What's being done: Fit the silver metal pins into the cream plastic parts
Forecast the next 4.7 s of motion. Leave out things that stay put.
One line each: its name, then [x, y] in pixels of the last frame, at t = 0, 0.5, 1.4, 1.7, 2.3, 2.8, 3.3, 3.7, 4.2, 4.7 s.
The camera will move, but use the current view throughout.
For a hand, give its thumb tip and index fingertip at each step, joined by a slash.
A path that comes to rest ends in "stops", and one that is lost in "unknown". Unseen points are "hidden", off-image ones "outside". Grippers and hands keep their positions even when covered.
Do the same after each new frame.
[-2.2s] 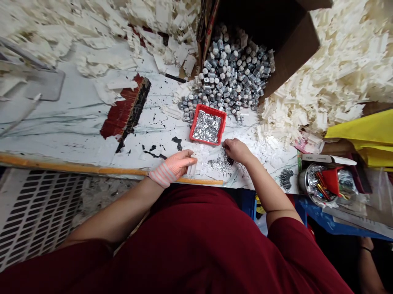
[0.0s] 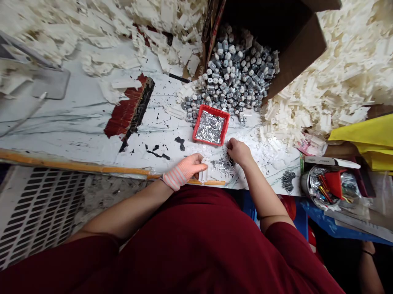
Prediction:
cream plastic housing: [203, 171] [207, 167] [206, 175] [205, 175] [192, 168] [202, 174] [206, 174] [205, 171] [209, 168] [209, 166]
left hand: [209, 166]/[204, 164] [210, 162]/[206, 160] [208, 170]/[203, 168] [207, 170]/[202, 168] [196, 162]/[194, 157] [205, 168]/[201, 167] [210, 168]/[205, 166] [210, 165]/[205, 162] stops
right hand: [231, 150]/[228, 147] [216, 156]/[216, 157] [212, 164]/[213, 168] [211, 164]/[212, 168] [215, 167]/[215, 168] [212, 163]/[212, 165] [212, 167]/[211, 167] [235, 138]/[234, 139] [214, 156]/[214, 158] [212, 158]/[214, 161]

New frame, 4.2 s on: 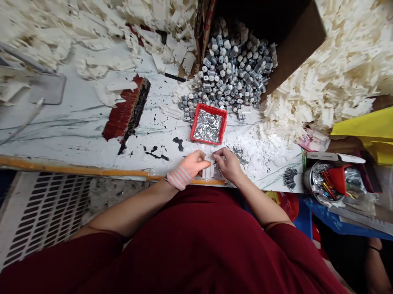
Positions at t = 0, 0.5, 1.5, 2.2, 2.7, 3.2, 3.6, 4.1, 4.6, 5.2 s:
cream plastic housing: [208, 167] [208, 165] [211, 162] [206, 171] [207, 161] [204, 157] [207, 160] [207, 159] [204, 162] [202, 160]
cream plastic cover: hidden hidden hidden hidden hidden hidden hidden [281, 106] [211, 160] [210, 160]
small gray cylinder: hidden hidden hidden hidden [232, 124] [208, 154] [211, 157] [212, 156] hidden hidden
left hand: [211, 162]/[207, 161] [211, 165]/[206, 162] [212, 164]/[215, 159] [209, 168]/[208, 163] [208, 157]/[205, 152] [208, 152]/[203, 148] [210, 157]/[205, 152] [211, 155]/[208, 151] [210, 156]/[206, 151] [207, 156]/[209, 151]
right hand: [213, 155]/[214, 157] [211, 157]/[213, 160] [213, 162]/[219, 161] [239, 124]/[241, 117] [232, 122]/[232, 121] [211, 152]/[208, 152] [283, 117]/[278, 115] [276, 110]/[277, 105] [213, 158]/[216, 157] [211, 157]/[217, 157]

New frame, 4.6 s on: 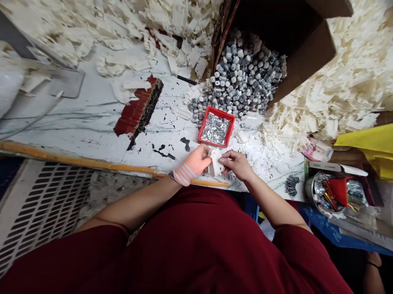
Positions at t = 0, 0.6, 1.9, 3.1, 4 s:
cream plastic housing: [210, 164] [208, 161] [206, 154] hidden hidden
cream plastic housing: [182, 113] [182, 113] [182, 113] [182, 113] [204, 154]
cream plastic cover: [217, 163] [216, 162] [210, 153] hidden hidden
left hand: [216, 158]/[212, 153] [213, 158]/[215, 154] [208, 155]/[208, 146] [165, 131]/[164, 127] [206, 154]/[207, 139]
right hand: [219, 161]/[222, 160] [217, 159]/[223, 160] [206, 166]/[216, 160] [225, 142]/[225, 141] [223, 134]/[224, 136]

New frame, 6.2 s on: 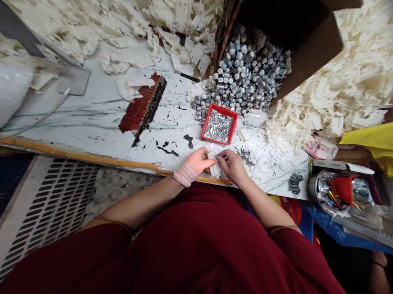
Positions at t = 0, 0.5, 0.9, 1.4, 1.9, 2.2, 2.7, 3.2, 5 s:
cream plastic housing: [214, 165] [198, 163] [210, 168] [211, 168] [214, 169] [217, 168] [218, 166] [220, 164] [216, 163]
left hand: [217, 161]/[211, 158] [203, 156]/[200, 154] [212, 163]/[207, 161] [215, 163]/[211, 162] [218, 163]/[214, 161] [222, 163]/[216, 161] [222, 161]/[217, 159] [222, 159]/[217, 158] [223, 159]/[223, 159]
right hand: [217, 156]/[218, 159] [216, 164]/[218, 165] [219, 159]/[219, 162] [236, 152]/[234, 153] [244, 148]/[243, 149] [225, 156]/[224, 158] [225, 153]/[226, 157] [225, 152]/[225, 156] [254, 147]/[255, 146]

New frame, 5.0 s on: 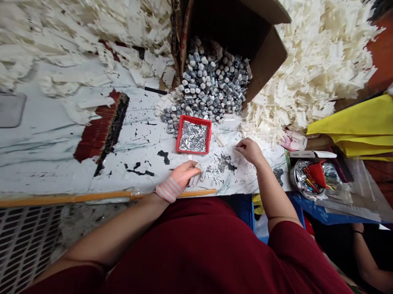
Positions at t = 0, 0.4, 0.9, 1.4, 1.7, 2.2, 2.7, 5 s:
cream plastic housing: [196, 175] [201, 174] [201, 174] [197, 176] [197, 172] [194, 171] [198, 175] [113, 228]
cream plastic cover: [221, 141] [221, 141] [221, 141] [226, 139] [203, 167] [200, 168] [201, 173] [112, 226]
left hand: [202, 169]/[203, 170] [202, 173]/[205, 167] [201, 176]/[202, 172] [200, 169]/[200, 166] [201, 166]/[197, 162] [198, 168]/[196, 161] [202, 178]/[202, 169] [118, 193]/[124, 179]
right hand: [234, 150]/[234, 150] [204, 172]/[206, 171] [203, 167]/[208, 166] [227, 139]/[227, 139] [208, 169]/[211, 170] [203, 170]/[208, 172] [201, 169]/[207, 176] [188, 164]/[187, 153]

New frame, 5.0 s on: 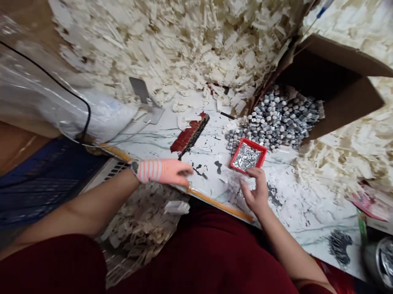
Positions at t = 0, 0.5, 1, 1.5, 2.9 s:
cream plastic housing: [191, 118] [207, 146] [230, 185] [238, 194] [225, 196]
left hand: [188, 184]/[193, 175] [201, 122]/[195, 118] [235, 187]/[232, 186] [244, 191]/[241, 189] [234, 191]/[230, 188]
right hand: [242, 182]/[245, 172] [279, 188]/[279, 186] [264, 185]/[259, 181] [248, 187]/[247, 188] [269, 178]/[262, 173]

